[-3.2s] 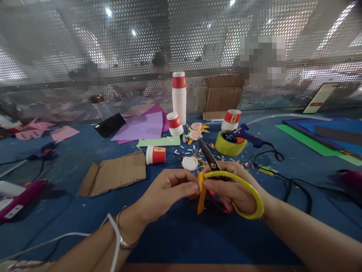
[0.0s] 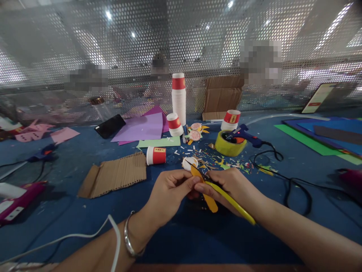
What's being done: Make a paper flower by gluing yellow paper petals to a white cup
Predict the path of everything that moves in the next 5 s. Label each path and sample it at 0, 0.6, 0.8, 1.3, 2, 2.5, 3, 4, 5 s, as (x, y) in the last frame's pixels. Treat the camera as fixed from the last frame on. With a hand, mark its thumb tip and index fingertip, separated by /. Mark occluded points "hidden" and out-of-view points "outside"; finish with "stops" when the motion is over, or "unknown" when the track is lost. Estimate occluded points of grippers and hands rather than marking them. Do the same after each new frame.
yellow-handled scissors: (217, 188) (216, 183) (219, 175) (221, 174) (224, 183) (227, 195) stops
bunch of yellow paper petals: (204, 189) (200, 186) (193, 181) (188, 178) (194, 199) (191, 180) (186, 170) (183, 162) (194, 176)
small dark thread snips: hidden hidden (215, 208) (215, 208) (215, 208) (215, 208) (203, 206) (214, 192) (215, 163)
left hand: (201, 179)/(202, 187) (199, 174)/(198, 182) (193, 170)/(191, 177) (187, 168)/(185, 174) (194, 187)/(192, 193) (198, 195)/(196, 175) (188, 177)/(186, 169) (185, 171)/(180, 161) (196, 173)/(192, 179)
right hand: (194, 186)/(215, 194) (194, 181)/(215, 189) (200, 176)/(219, 181) (223, 173)/(222, 170) (198, 179)/(199, 178) (202, 173)/(206, 175) (206, 199)/(209, 202) (218, 195)/(223, 195) (200, 168)/(211, 173)

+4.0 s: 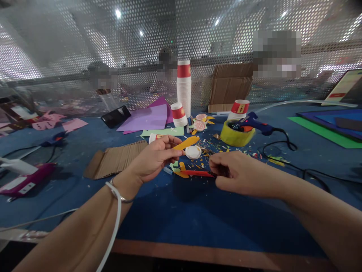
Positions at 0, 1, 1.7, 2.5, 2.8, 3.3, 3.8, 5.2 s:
bunch of yellow paper petals: (184, 144) (195, 158) (186, 140) (196, 149) (196, 150) (197, 152) (197, 152) (196, 158)
small dark thread snips: (215, 174) (217, 140) (212, 138) (201, 157) hidden hidden hidden hidden
left hand: (185, 153)/(181, 144) (197, 154)/(193, 161) (189, 146)/(186, 150) (199, 154)/(199, 158) (201, 156)/(197, 161) (201, 158)/(194, 163) (202, 161)/(189, 157) (201, 171)/(204, 146)
right hand: (220, 179)/(225, 178) (201, 149)/(213, 156) (210, 138)/(209, 156) (200, 151)/(208, 170) (197, 154)/(203, 171) (196, 158)/(203, 173) (197, 159)/(214, 176) (198, 160)/(215, 175)

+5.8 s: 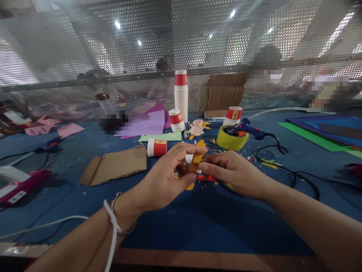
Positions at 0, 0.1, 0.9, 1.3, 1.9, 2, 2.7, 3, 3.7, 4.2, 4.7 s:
bunch of yellow paper petals: (195, 164) (196, 165) (196, 164) (196, 165) (197, 165) (197, 165) (196, 165) (180, 153) (181, 205) stops
single yellow paper petal: hidden hidden hidden hidden hidden hidden hidden hidden (181, 184) (178, 171) hidden
left hand: (196, 176)/(207, 153) (197, 178)/(208, 154) (199, 178)/(206, 153) (199, 178)/(206, 153) (203, 179)/(207, 155) (202, 179)/(207, 156) (202, 181)/(206, 155) (187, 160)/(186, 140) (177, 203)/(191, 189) (185, 171)/(190, 173) (187, 172)/(192, 169)
right hand: (197, 166)/(207, 181) (197, 166)/(209, 181) (196, 165)/(208, 181) (196, 165)/(209, 182) (196, 167)/(208, 182) (196, 167)/(209, 182) (197, 166)/(213, 181) (199, 172)/(217, 181) (206, 188)/(217, 189) (204, 188)/(213, 189) (205, 161)/(201, 161)

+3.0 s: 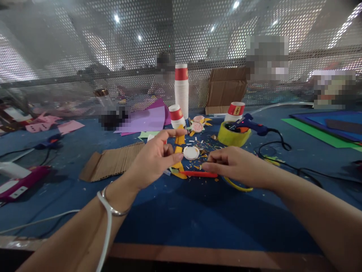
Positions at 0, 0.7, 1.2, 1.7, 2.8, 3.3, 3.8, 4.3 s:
bunch of yellow paper petals: (179, 149) (180, 201) stops
white paper cup bottom: (191, 153) (191, 153) (191, 153) (192, 153) (190, 149) (180, 150) (184, 155) (183, 156)
white paper cup bottom: hidden hidden hidden hidden hidden (194, 155) (193, 164) (194, 163)
single yellow paper petal: hidden (181, 181) (177, 167) hidden (179, 176) stops
left hand: (186, 156)/(186, 136) (177, 200)/(191, 186) (185, 167)/(189, 170) (187, 168)/(192, 165) (195, 160)/(187, 142) (185, 155)/(179, 148) (176, 155)/(180, 155) (179, 158)/(178, 159)
right hand: (198, 169)/(217, 177) (206, 184)/(217, 186) (203, 185)/(213, 185) (205, 158)/(201, 158) (196, 155)/(201, 159) (199, 158)/(202, 162) (201, 159)/(202, 164) (202, 158)/(205, 163)

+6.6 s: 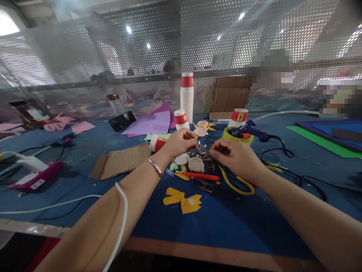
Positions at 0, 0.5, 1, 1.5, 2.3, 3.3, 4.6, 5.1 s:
small brown cardboard piece: (197, 143) (208, 149) (210, 146) (207, 146) (197, 155) (200, 154) (187, 142) (188, 145)
single yellow paper petal: (183, 176) (183, 176) (183, 176) (183, 176) (183, 176) (183, 176) (182, 175) (184, 186)
left hand: (197, 144)/(195, 140) (210, 153)/(207, 146) (207, 148)/(211, 143) (212, 156)/(216, 140) (197, 159)/(197, 159) (199, 157)/(197, 158) (188, 143)/(185, 139) (187, 143)/(187, 141)
right hand: (211, 151)/(213, 155) (210, 148)/(212, 152) (212, 145)/(212, 150) (212, 145)/(218, 150) (211, 146)/(213, 152) (210, 151)/(212, 156) (187, 178)/(189, 177) (194, 179)/(193, 184)

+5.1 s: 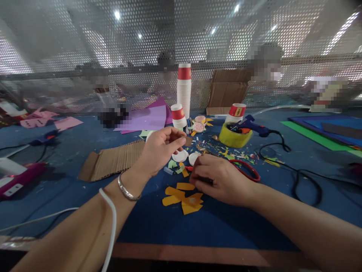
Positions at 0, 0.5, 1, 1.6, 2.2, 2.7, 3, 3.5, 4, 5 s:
blue hot glue gun: (253, 125) (251, 121) (250, 115) (264, 103) (239, 121) (231, 131) (229, 134) (228, 134) (227, 134) (243, 120)
left hand: (187, 139)/(187, 137) (187, 140)/(184, 136) (187, 141)/(183, 134) (187, 141)/(183, 137) (186, 140)/(177, 132) (187, 142)/(174, 132) (190, 143)/(176, 134) (190, 143)/(178, 135) (189, 144)/(178, 136) (188, 139)/(180, 132)
right hand: (194, 177)/(194, 182) (249, 123)/(248, 123) (254, 122)/(256, 124) (256, 112)/(263, 118) (226, 137)/(232, 147) (224, 144)/(232, 157) (224, 146)/(233, 157) (224, 147)/(234, 155) (224, 147)/(234, 155) (233, 134)/(246, 144)

